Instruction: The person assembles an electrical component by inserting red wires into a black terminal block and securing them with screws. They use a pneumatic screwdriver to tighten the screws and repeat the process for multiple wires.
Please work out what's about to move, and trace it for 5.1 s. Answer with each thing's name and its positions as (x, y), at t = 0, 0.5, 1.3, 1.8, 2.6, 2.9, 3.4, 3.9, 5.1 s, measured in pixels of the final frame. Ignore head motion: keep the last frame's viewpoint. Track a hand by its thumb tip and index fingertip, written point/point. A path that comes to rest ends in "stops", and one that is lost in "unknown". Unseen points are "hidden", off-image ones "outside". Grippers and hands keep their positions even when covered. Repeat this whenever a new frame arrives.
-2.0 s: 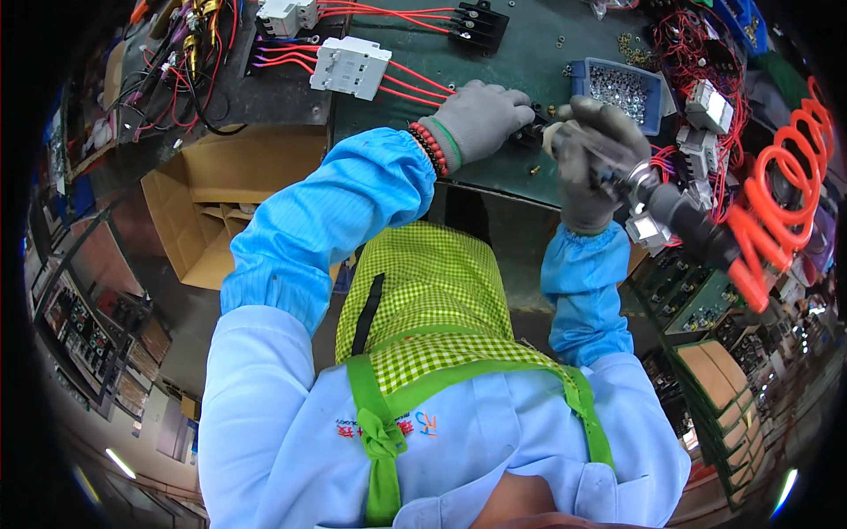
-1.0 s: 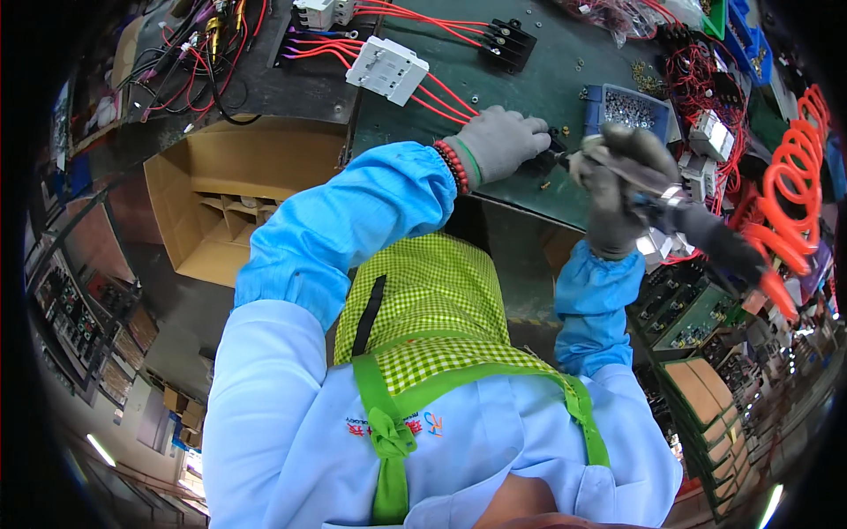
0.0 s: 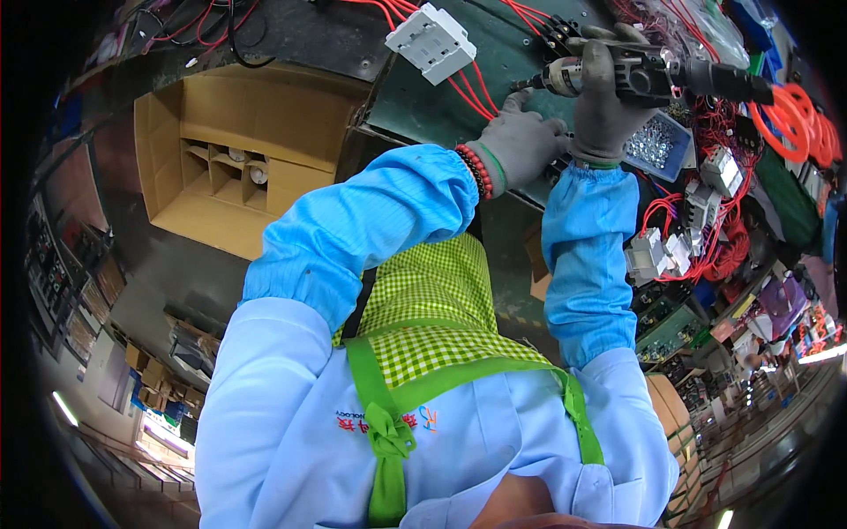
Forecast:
pneumatic screwdriver with orange coiled hose: (635, 75) (577, 145) (693, 161) (687, 201) (683, 200) (675, 191) (660, 186) (658, 180) (686, 52)
left hand: (542, 149)/(554, 143) (558, 158)/(549, 110) (543, 151)/(556, 144) (543, 147)/(553, 140) (549, 145)/(560, 131) (550, 146)/(560, 131) (551, 143)/(538, 133) (550, 141)/(540, 131) (558, 133)/(545, 118)
right hand: (586, 44)/(619, 26) (523, 105)/(560, 77) (673, 126)/(706, 110) (662, 163)/(693, 149) (672, 169)/(699, 156) (652, 157)/(684, 145) (618, 144)/(658, 131) (618, 139)/(662, 127) (685, 28)/(719, 49)

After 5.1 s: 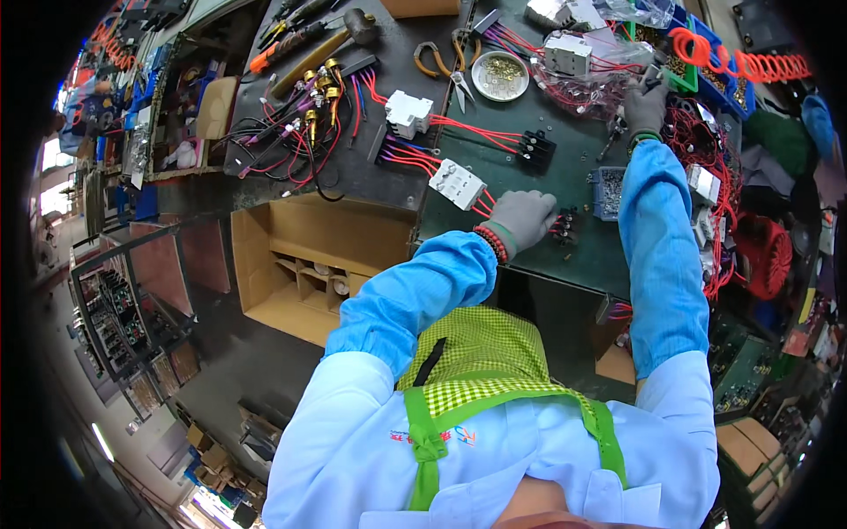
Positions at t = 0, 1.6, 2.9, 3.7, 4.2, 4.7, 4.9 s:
left hand: (553, 216)/(543, 208) (569, 162)/(575, 143) (527, 121)/(525, 114) (528, 135)/(529, 129) (519, 154)/(520, 147) stops
right hand: (628, 79)/(663, 77) (637, 146)/(638, 137) (591, 156)/(589, 154) (599, 161)/(602, 159) (583, 152)/(582, 147) (542, 148)/(542, 140) (542, 149)/(541, 141)

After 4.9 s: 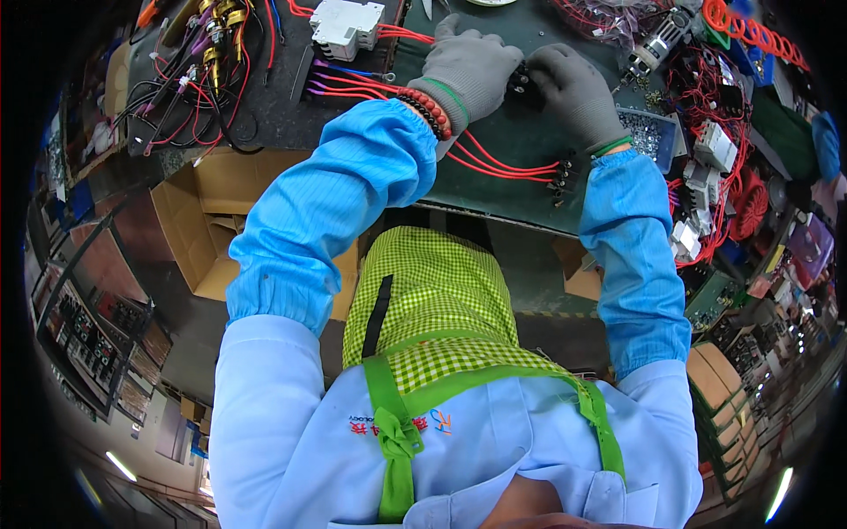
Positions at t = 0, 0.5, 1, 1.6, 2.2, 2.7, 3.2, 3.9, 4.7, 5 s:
left hand: (495, 72)/(503, 59) (500, 71)/(505, 60) (500, 70)/(503, 58) (503, 67)/(505, 58) (506, 65)/(509, 62) (506, 67)/(510, 62) (507, 71)/(509, 63) (531, 61)/(531, 53) (491, 55)/(498, 41) (490, 69)/(497, 53)
right hand: (533, 73)/(532, 62) (538, 73)/(535, 57) (532, 66)/(534, 49) (535, 69)/(530, 53) (538, 68)/(534, 54) (540, 69)/(539, 58) (538, 69)/(539, 59) (552, 69)/(549, 46) (541, 81)/(537, 69) (531, 84)/(526, 73)

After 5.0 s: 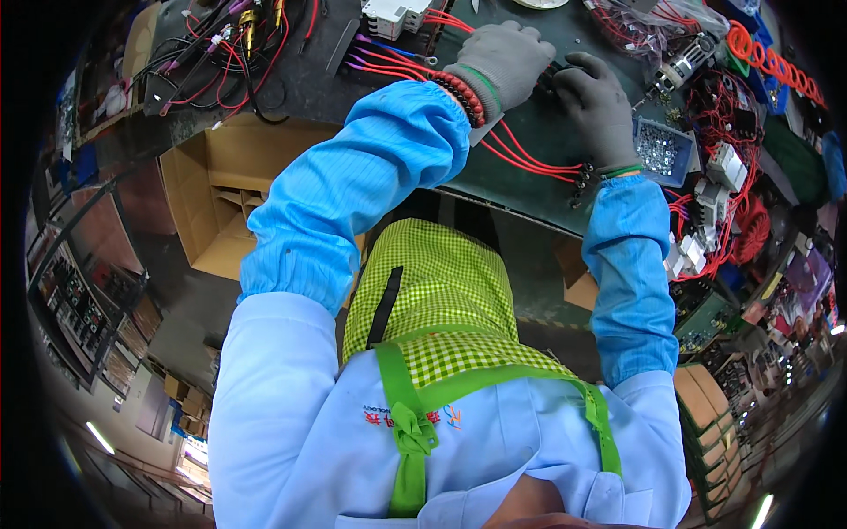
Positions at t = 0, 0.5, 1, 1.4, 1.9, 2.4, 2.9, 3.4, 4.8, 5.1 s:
left hand: (527, 68)/(534, 54) (531, 70)/(533, 58) (531, 70)/(532, 58) (535, 65)/(538, 51) (545, 71)/(554, 53) (547, 76)/(554, 60) (551, 76)/(554, 64) (553, 75)/(556, 63) (569, 73)/(564, 80) (574, 70)/(573, 79)
right hand: (564, 88)/(561, 76) (564, 84)/(567, 73) (566, 82)/(569, 72) (649, 95)/(652, 87) (660, 105)/(661, 98) (659, 106)/(665, 102) (665, 101)/(667, 99) (675, 96)/(679, 91) (579, 81)/(581, 66) (586, 79)/(584, 63)

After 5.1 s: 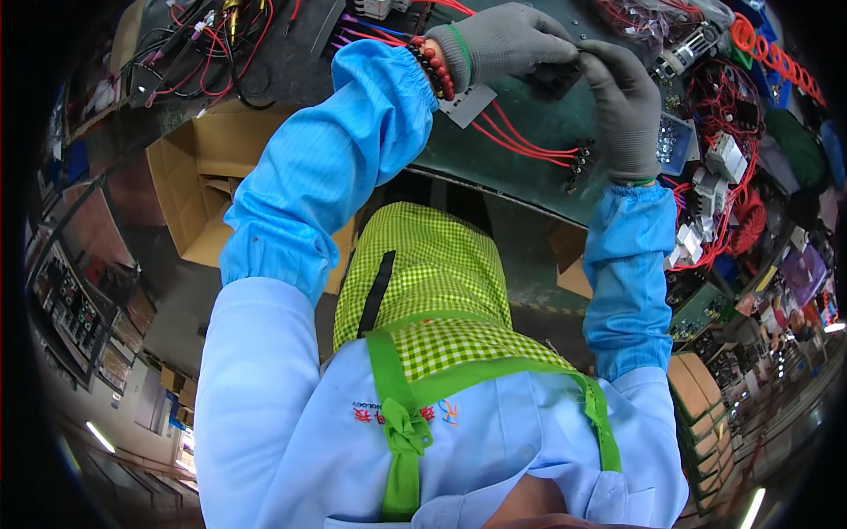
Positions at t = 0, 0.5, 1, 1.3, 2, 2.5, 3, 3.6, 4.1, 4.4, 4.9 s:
left hand: (573, 52)/(572, 62) (530, 51)/(528, 46) (522, 53)/(522, 52) (526, 55)/(526, 53) (519, 58)/(522, 49) (618, 149)/(619, 134) (628, 148)/(626, 134) (600, 156)/(598, 139) (592, 46)/(590, 33) (588, 45)/(584, 35) (587, 38)/(592, 33)
right hand: (585, 61)/(584, 46) (555, 85)/(556, 75) (554, 83)/(554, 74) (559, 94)/(549, 77) (656, 121)/(665, 105) (638, 135)/(643, 121) (664, 142)/(664, 131) (597, 60)/(598, 44) (609, 67)/(610, 53) (602, 60)/(603, 48) (593, 81)/(601, 74)

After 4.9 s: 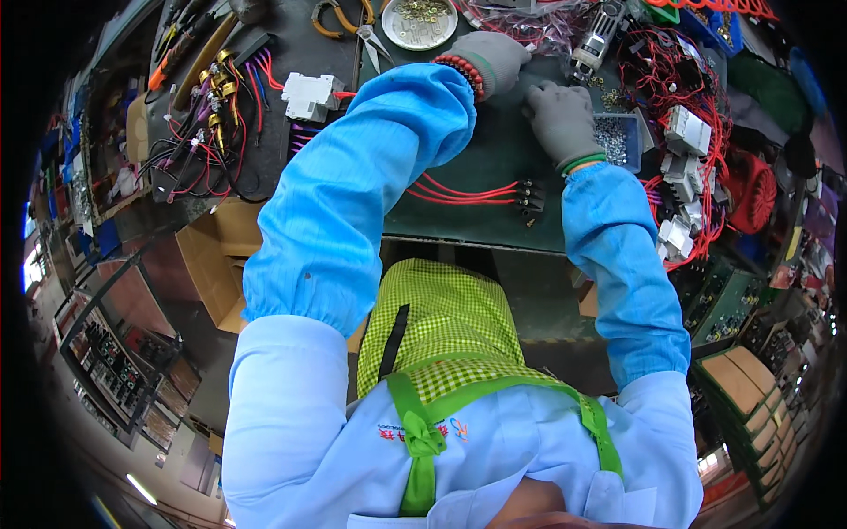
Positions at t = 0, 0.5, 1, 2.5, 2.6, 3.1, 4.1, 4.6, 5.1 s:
pneumatic screwdriver with orange coiled hose: (600, 34) (600, 34) (600, 34) (600, 34) (603, 35) (602, 38) (649, 94) (595, 54) (588, 44)
left hand: (506, 70)/(512, 62) (514, 76)/(520, 71) (525, 81)/(529, 81) (453, 115)/(464, 98) (453, 120)/(465, 104) (464, 113)/(470, 102) stops
right hand: (526, 109)/(532, 99) (549, 99)/(556, 85) (590, 142)/(595, 129) (605, 57)/(631, 59) (593, 52)/(615, 53) (582, 48)/(611, 58) (657, 99)/(653, 21) (568, 37)/(601, 9) (570, 22)/(591, 4)

